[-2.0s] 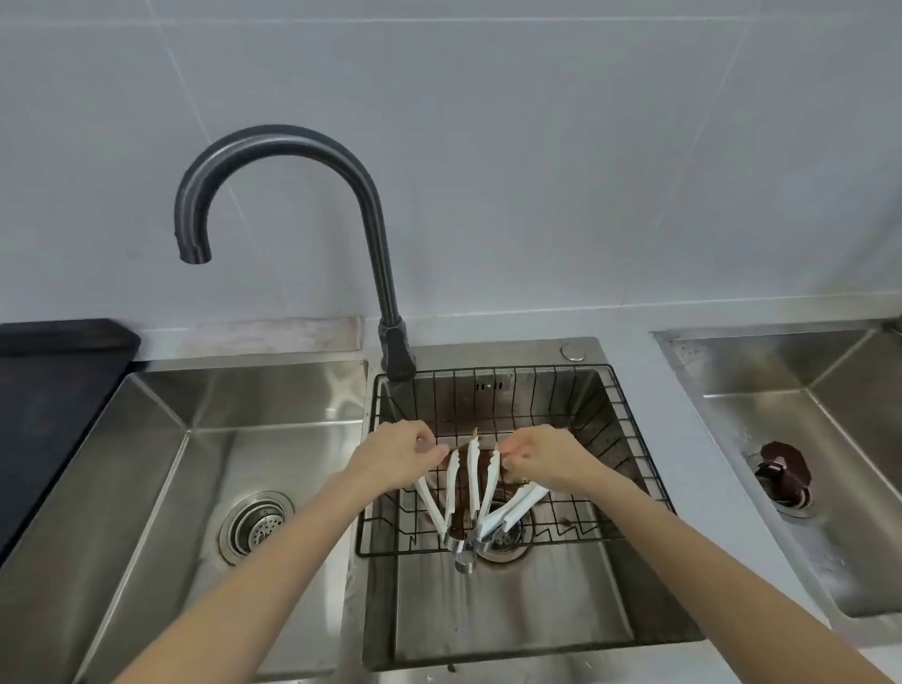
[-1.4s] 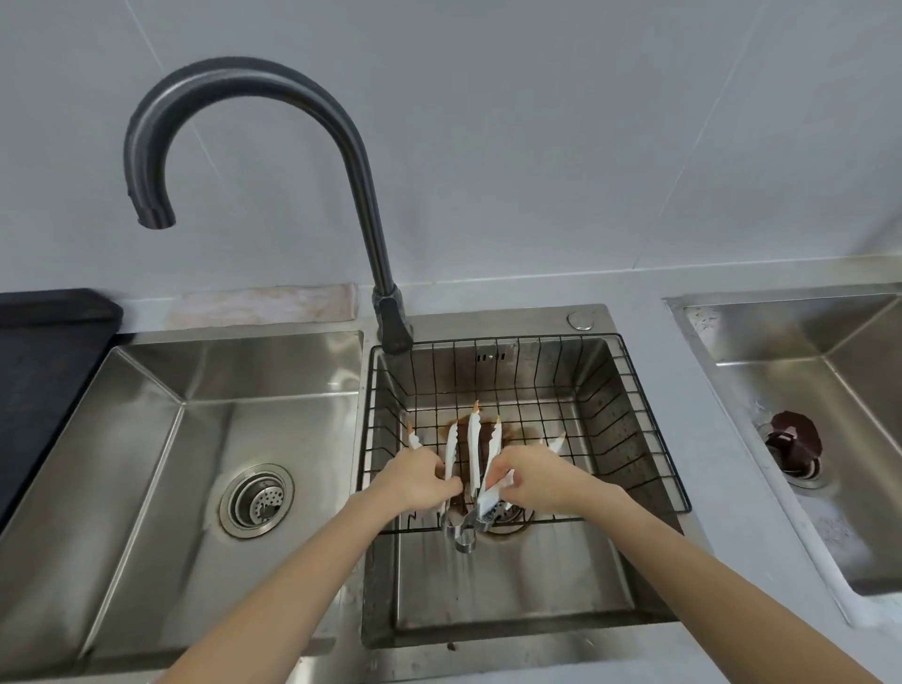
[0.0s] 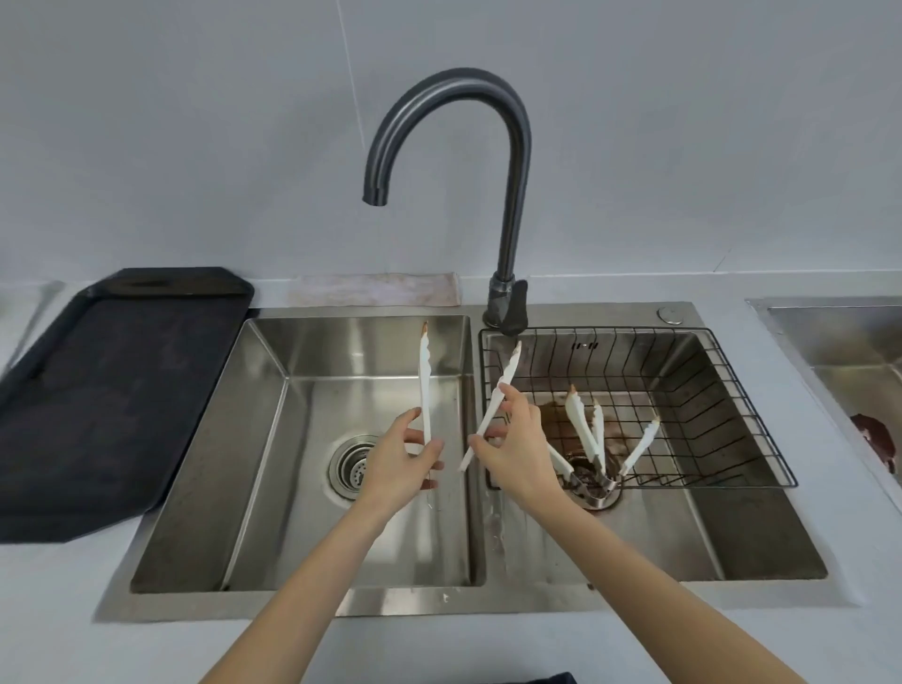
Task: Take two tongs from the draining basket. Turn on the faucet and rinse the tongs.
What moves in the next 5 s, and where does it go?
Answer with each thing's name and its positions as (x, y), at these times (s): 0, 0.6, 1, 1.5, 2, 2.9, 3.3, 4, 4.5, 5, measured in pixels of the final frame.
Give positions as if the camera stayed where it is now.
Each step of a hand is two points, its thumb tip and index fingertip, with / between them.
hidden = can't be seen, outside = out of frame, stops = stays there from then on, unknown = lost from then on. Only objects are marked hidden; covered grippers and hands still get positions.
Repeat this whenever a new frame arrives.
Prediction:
white tongs with metal hinge: (457, 412) (388, 397) (382, 382) (372, 383) (373, 388) (356, 395) (349, 388) (338, 399) (340, 392) (389, 381)
left hand: (439, 435)/(420, 404) (371, 417)/(368, 407) (364, 405)/(364, 393) (358, 407)/(356, 394) (359, 411)/(358, 397) (342, 411)/(336, 395) (338, 399)/(328, 381) (316, 413)/(323, 409) (330, 417)/(345, 421) (386, 412)/(402, 407)
right hand: (470, 433)/(496, 377) (419, 399)/(441, 362) (508, 283)/(536, 264) (514, 285)/(517, 287) (515, 295)/(518, 297) (426, 360)/(404, 364) (400, 346)/(382, 351) (378, 332)/(380, 342) (373, 333)/(355, 339) (396, 334)/(391, 346)

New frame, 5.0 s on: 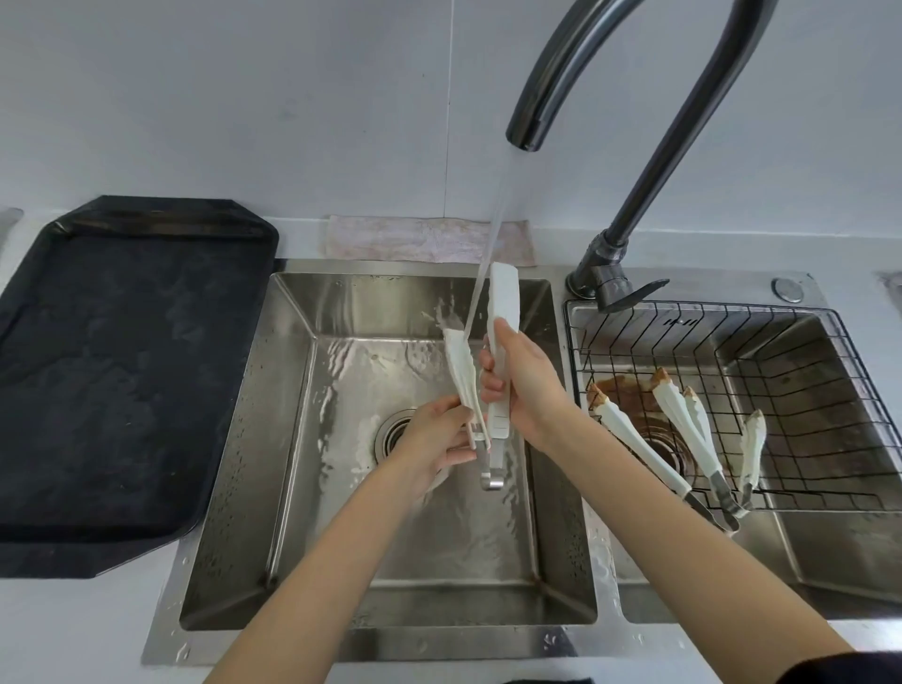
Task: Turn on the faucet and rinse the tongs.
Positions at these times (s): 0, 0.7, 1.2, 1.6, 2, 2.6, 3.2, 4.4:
white tongs with metal hinge: (483, 381) (503, 388) (512, 376) (518, 371) (510, 376) (464, 366) (452, 368) (457, 456)
left hand: (472, 413)/(486, 402) (477, 359)/(484, 368) (503, 306)/(511, 322) (498, 281)/(510, 289) (482, 301)/(471, 289) (406, 327)/(416, 327) (429, 364)/(425, 349) (438, 456)/(448, 445)
right hand: (492, 320)/(481, 331) (533, 364)/(511, 383) (518, 377)/(495, 389) (537, 365)/(513, 378) (542, 345)/(524, 350) (452, 275)/(464, 272) (476, 345)/(484, 330) (463, 446)/(473, 435)

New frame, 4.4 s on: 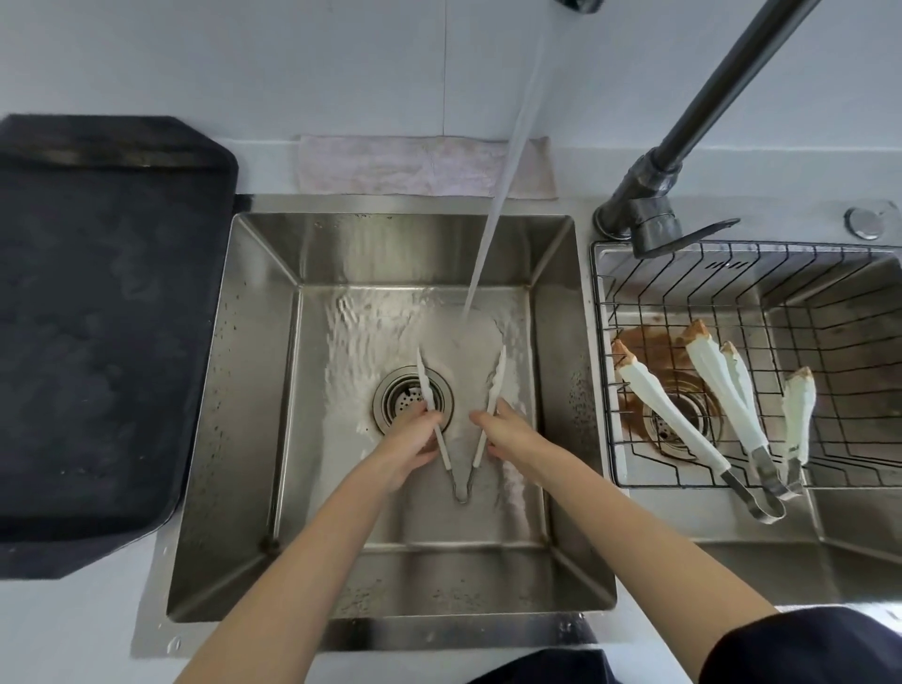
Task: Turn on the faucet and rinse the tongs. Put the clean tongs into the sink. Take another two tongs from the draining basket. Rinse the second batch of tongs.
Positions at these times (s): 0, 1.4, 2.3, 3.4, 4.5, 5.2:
white tongs with metal hinge: (762, 410) (762, 410) (764, 415) (526, 407) (428, 372) (451, 374)
left hand: (441, 422)/(453, 408) (749, 410)/(730, 333) (779, 430)/(750, 365) (482, 401)/(485, 385) (385, 353)/(396, 349) (420, 378)/(443, 388)
right hand: (469, 411)/(480, 396) (793, 408)/(793, 364) (791, 404)/(812, 377) (560, 323)/(557, 307) (477, 232)/(466, 284) (480, 259)/(453, 277)

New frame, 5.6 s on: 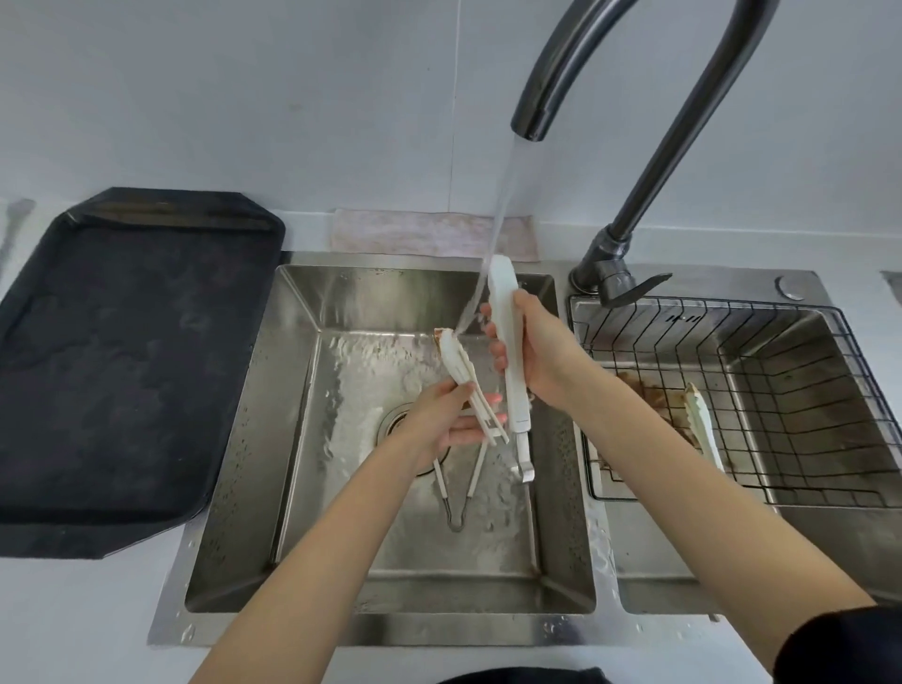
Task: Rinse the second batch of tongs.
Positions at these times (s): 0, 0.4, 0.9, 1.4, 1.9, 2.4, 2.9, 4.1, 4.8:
white tongs with metal hinge: (493, 377) (509, 365) (514, 374) (503, 386) (513, 376) (472, 372) (448, 366) (456, 488) (453, 491)
left hand: (477, 383)/(485, 380) (494, 374)/(504, 371) (475, 349)/(484, 359) (490, 320)/(501, 329) (500, 277)/(510, 300) (426, 293)/(441, 298) (397, 323)/(418, 337) (432, 472)/(412, 428) (445, 455)/(432, 442)
right hand: (511, 293)/(479, 313) (517, 298)/(506, 300) (553, 321)/(533, 329) (503, 378)/(485, 382) (517, 371)/(500, 373) (505, 328)/(498, 325) (466, 319)/(470, 316) (488, 455)/(482, 462) (475, 446)/(496, 423)

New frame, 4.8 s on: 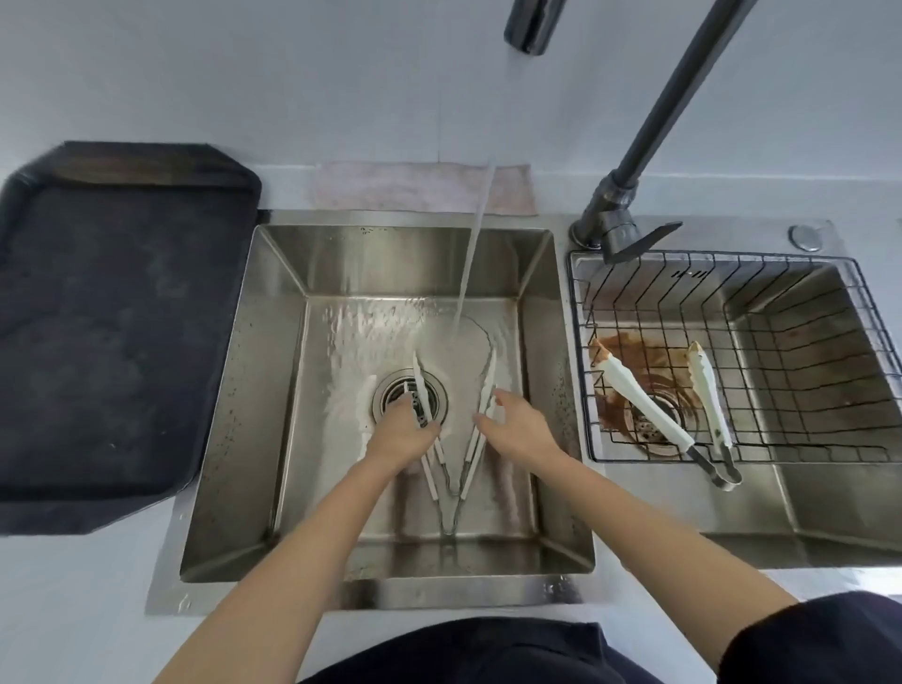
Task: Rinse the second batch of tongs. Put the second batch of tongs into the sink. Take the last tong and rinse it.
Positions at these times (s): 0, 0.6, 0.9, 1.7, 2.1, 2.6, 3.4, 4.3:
white tongs with metal hinge: (679, 408) (679, 408) (679, 408) (680, 409) (702, 390) (626, 383) (443, 355) (422, 361)
left hand: (441, 420)/(428, 407) (546, 369)/(519, 312) (641, 376)/(608, 322) (685, 405)/(644, 382) (701, 393)/(667, 349) (598, 368)/(563, 348) (417, 335)/(396, 314) (381, 343)/(382, 339)
right hand: (472, 410)/(494, 386) (570, 365)/(585, 310) (670, 370)/(682, 319) (705, 400)/(713, 372) (722, 380)/(734, 338) (651, 386)/(675, 323) (489, 308)/(468, 313) (454, 265)/(453, 288)

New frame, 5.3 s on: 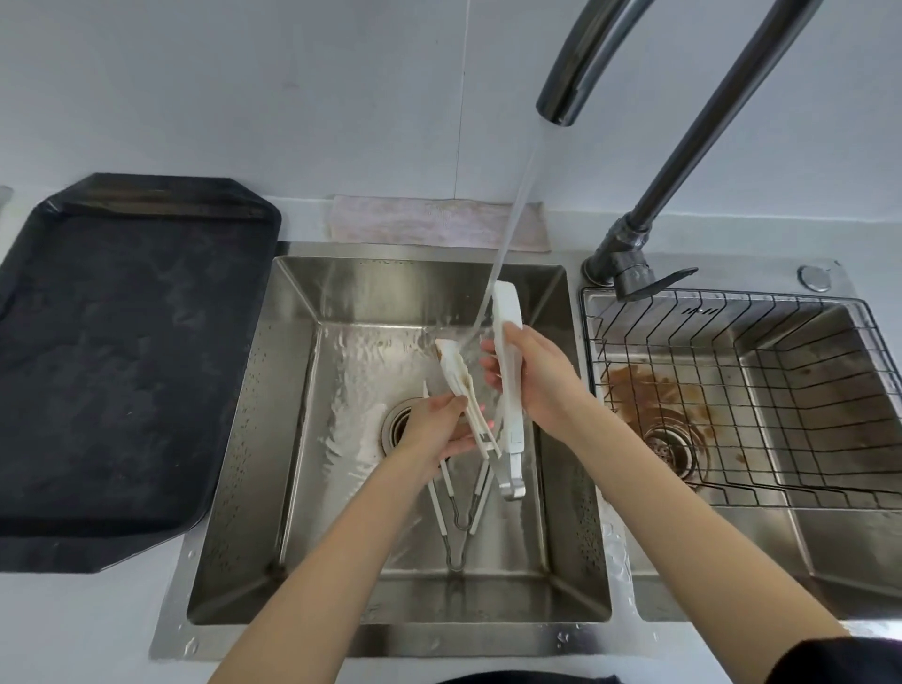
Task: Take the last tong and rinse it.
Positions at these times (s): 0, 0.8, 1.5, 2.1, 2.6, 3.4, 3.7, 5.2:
white tongs with metal hinge: (490, 394) (513, 379) (502, 402) (526, 383) (520, 384) (468, 473) (467, 497) (463, 478)
left hand: (469, 399)/(480, 400) (476, 370)/(490, 379) (491, 341)/(499, 350) (516, 293)/(517, 292) (473, 274)/(484, 286) (441, 448)/(425, 399) (434, 476)/(419, 433) (456, 454)/(413, 433)
right hand: (502, 325)/(490, 331) (543, 320)/(528, 324) (510, 400)/(507, 411) (540, 374)/(527, 391) (566, 344)/(534, 354) (519, 433)/(503, 432) (512, 458)/(501, 458) (472, 455)/(504, 439)

